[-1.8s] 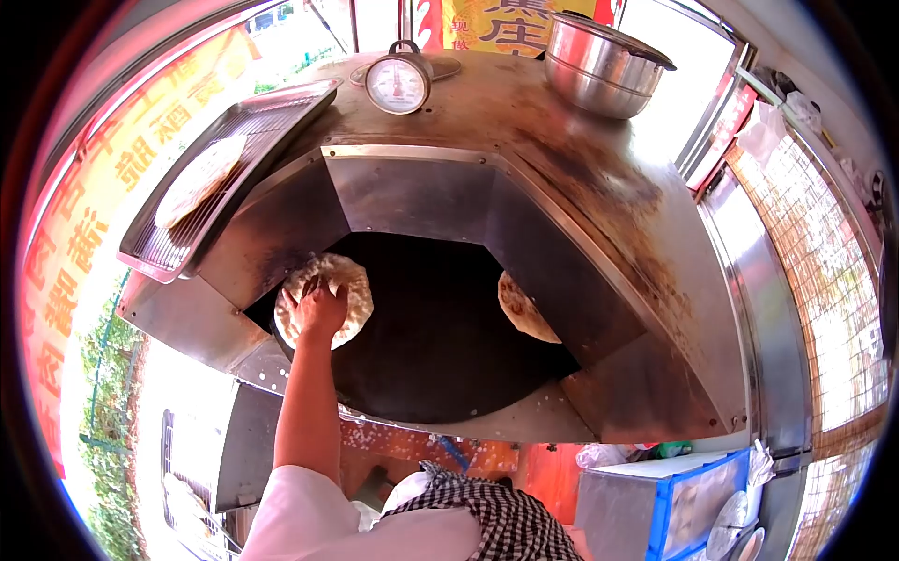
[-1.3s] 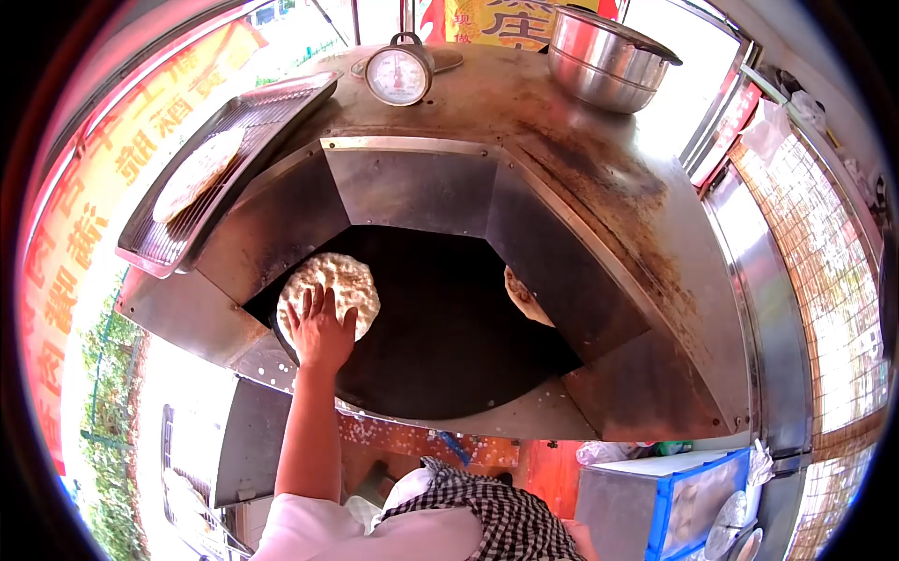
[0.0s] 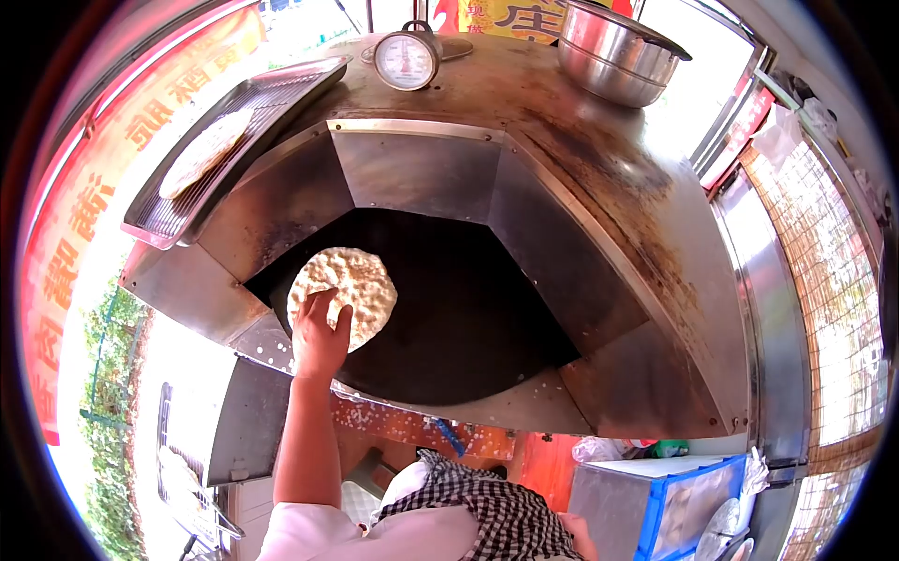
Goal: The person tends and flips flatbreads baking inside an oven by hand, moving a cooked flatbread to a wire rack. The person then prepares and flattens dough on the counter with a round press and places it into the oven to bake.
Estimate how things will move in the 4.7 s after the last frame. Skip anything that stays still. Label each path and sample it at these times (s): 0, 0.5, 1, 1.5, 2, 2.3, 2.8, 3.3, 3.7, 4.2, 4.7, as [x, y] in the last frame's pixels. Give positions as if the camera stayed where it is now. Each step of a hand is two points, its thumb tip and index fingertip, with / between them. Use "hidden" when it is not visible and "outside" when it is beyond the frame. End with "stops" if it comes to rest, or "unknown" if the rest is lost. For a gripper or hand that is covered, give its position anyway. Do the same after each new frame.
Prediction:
round dimpled flatbread: [344, 297] [345, 306] [345, 306] [350, 313] [357, 317] [361, 318] [364, 321] [371, 324] [337, 317] [316, 302] [330, 304]
left hand: [344, 308]/[333, 290] [302, 334]/[294, 319] [271, 359]/[265, 346] [261, 382]/[254, 369] [273, 378]/[267, 363] [289, 372]/[282, 354] [312, 367]/[306, 347] [332, 385]/[331, 368] [349, 373]/[385, 377] [233, 317]/[230, 302] [336, 351]/[325, 321]
right hand: [555, 514]/[554, 519] [541, 474]/[538, 474] [437, 367]/[436, 354] [405, 303]/[422, 294] [401, 299]/[417, 296] [399, 288]/[414, 285] [400, 271]/[410, 277] [393, 302]/[410, 303] [342, 282]/[351, 285] [358, 372]/[359, 387] [374, 354]/[382, 331]

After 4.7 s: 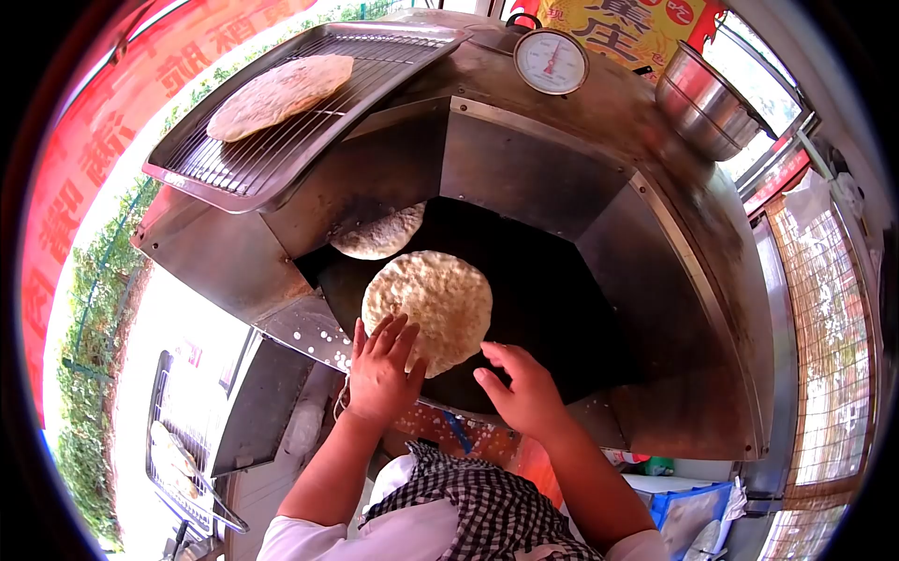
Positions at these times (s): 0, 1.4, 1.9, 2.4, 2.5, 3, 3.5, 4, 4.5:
round dimpled flatbread: [427, 310] [436, 330] [454, 340] [468, 351] [471, 351] [485, 355] [485, 355] [497, 352] [522, 359]
left hand: [421, 359]/[412, 325] [393, 365]/[390, 340] [463, 415]/[461, 380] [450, 406]/[428, 374] [454, 408]/[432, 375] [451, 421]/[429, 396] [456, 434]/[444, 411] [471, 414]/[468, 391] [474, 477]/[473, 456]
right hand: [478, 371]/[484, 346] [496, 381]/[494, 366] [539, 414]/[545, 399] [576, 463]/[577, 449] [579, 469]/[579, 455] [600, 485]/[599, 472] [610, 481]/[610, 470] [598, 483]/[597, 475] [598, 497]/[596, 490]

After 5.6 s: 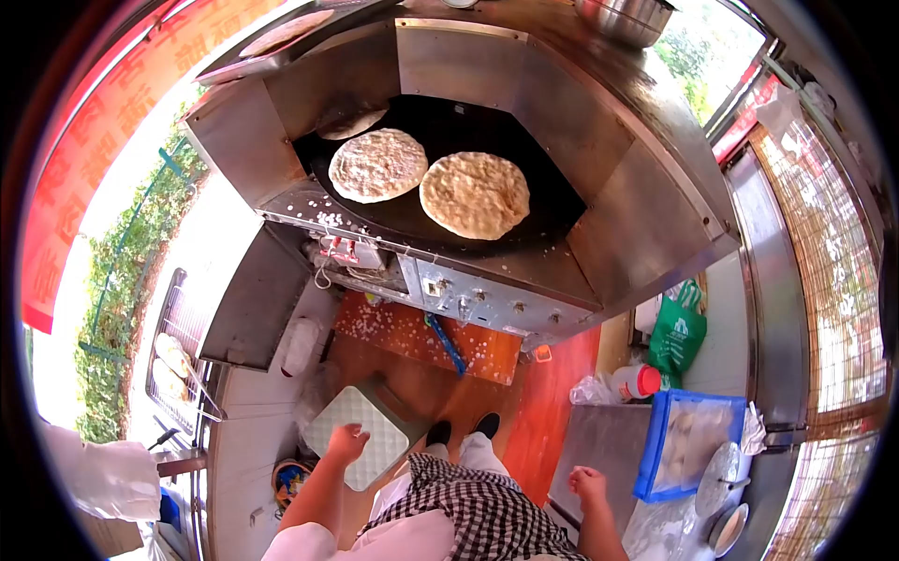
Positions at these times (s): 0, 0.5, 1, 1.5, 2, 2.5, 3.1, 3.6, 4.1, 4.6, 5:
left hand: [368, 434]/[362, 428] [357, 450]/[354, 448] [369, 534]/[367, 531] [352, 546]/[349, 544] [345, 542]/[343, 539] [392, 479]/[392, 474] [491, 534]/[489, 527] [494, 536]/[490, 532] unknown
right hand: [576, 467]/[574, 469] [564, 497]/[561, 497] [550, 534]/[547, 535] [522, 535]/[519, 537] [517, 539]/[521, 535] outside outside outside unknown

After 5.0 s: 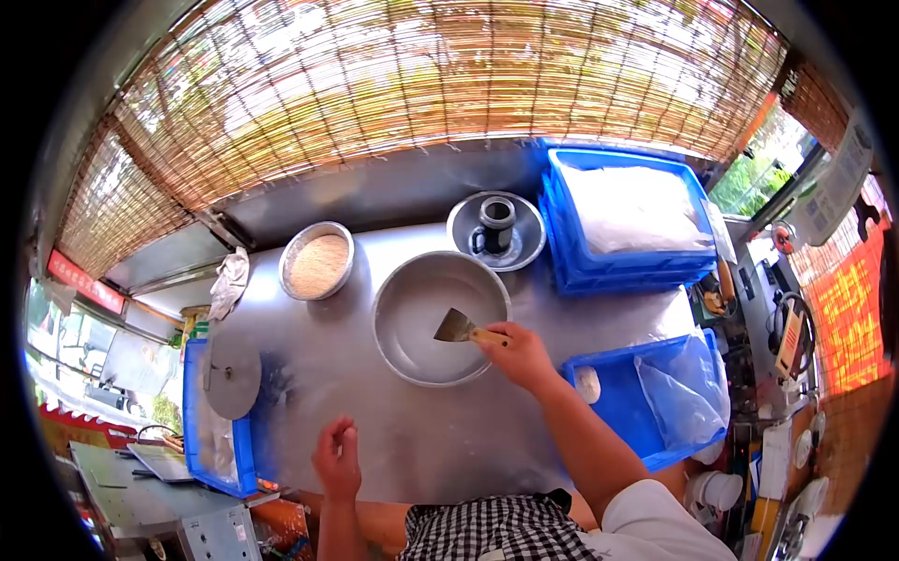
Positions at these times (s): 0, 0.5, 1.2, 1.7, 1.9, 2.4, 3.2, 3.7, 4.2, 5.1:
metal scraper with wooden handle: [469, 332] [617, 364] [627, 383] [605, 376] [618, 375] [628, 377] [606, 373] [621, 424] [590, 408] [568, 389]
piece of white dough: [587, 384] [587, 384] [587, 384] [587, 384] [587, 384] [587, 384] [587, 384] [587, 384] [586, 375] [546, 355]
left hand: [349, 432]/[344, 420] [450, 338]/[442, 322] [523, 326]/[519, 308] [573, 382]/[565, 357] [572, 382]/[563, 357] [572, 383]/[563, 357] [576, 381]/[565, 357] [575, 381]/[565, 357] [576, 382]/[570, 357] [550, 371]/[537, 332]
right hand: [483, 345]/[487, 333] [640, 382]/[639, 370] [639, 385]/[638, 379] [611, 370]/[609, 369] [628, 368]/[625, 368] [643, 381]/[639, 376] [605, 378]/[609, 368] [627, 444]/[621, 434] [589, 420]/[590, 409] [573, 417]/[568, 400]

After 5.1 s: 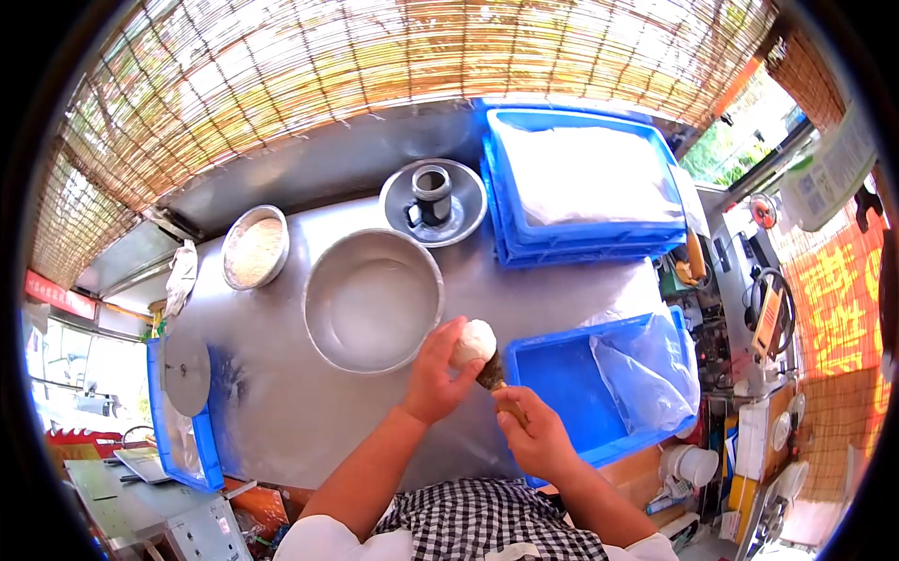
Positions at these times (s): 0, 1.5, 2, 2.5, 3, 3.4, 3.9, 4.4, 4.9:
metal scraper with wooden handle: [497, 383] [420, 296] [406, 295] [383, 307] [426, 307] [411, 337] [369, 376] [368, 410] [366, 394]
piece of white dough: [473, 344] [359, 299] [355, 300] [348, 303] [290, 340] [263, 389] [259, 391] [260, 396] [252, 396]
left hand: [478, 362]/[462, 319] [356, 309]/[355, 287] [346, 305]/[347, 289] [338, 282]/[356, 287] [281, 328]/[295, 322] [278, 386]/[257, 375] [284, 394]/[263, 372] [288, 409]/[269, 381] [245, 406]/[232, 388]
right hand: [502, 416]/[497, 396] [425, 302]/[424, 292] [401, 287]/[402, 288] [384, 303]/[383, 299] [438, 318]/[433, 303] [415, 355]/[413, 339] [372, 404]/[367, 385] [372, 435]/[369, 419] [283, 410]/[275, 385]

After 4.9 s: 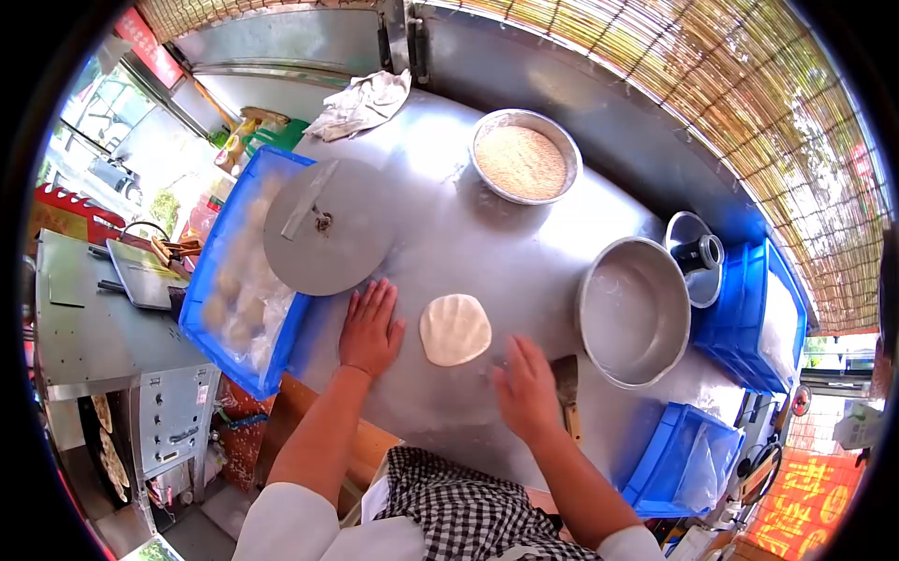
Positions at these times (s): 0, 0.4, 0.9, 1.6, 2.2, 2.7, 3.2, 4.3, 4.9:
left hand: [400, 321]/[391, 288] [399, 319]/[389, 285] [399, 319]/[390, 286] [399, 319]/[391, 286] [398, 317]/[391, 285] [398, 317]/[391, 283] [398, 316]/[391, 284] [483, 352]/[492, 311] [494, 390]/[501, 346]
right hand: [501, 372]/[513, 341] [419, 325]/[440, 282] [406, 340]/[408, 308] [536, 162]/[520, 164] [503, 202]/[485, 207] [492, 278]/[478, 282] [444, 320]/[428, 328] [547, 379]/[528, 377] [549, 385]/[530, 384]

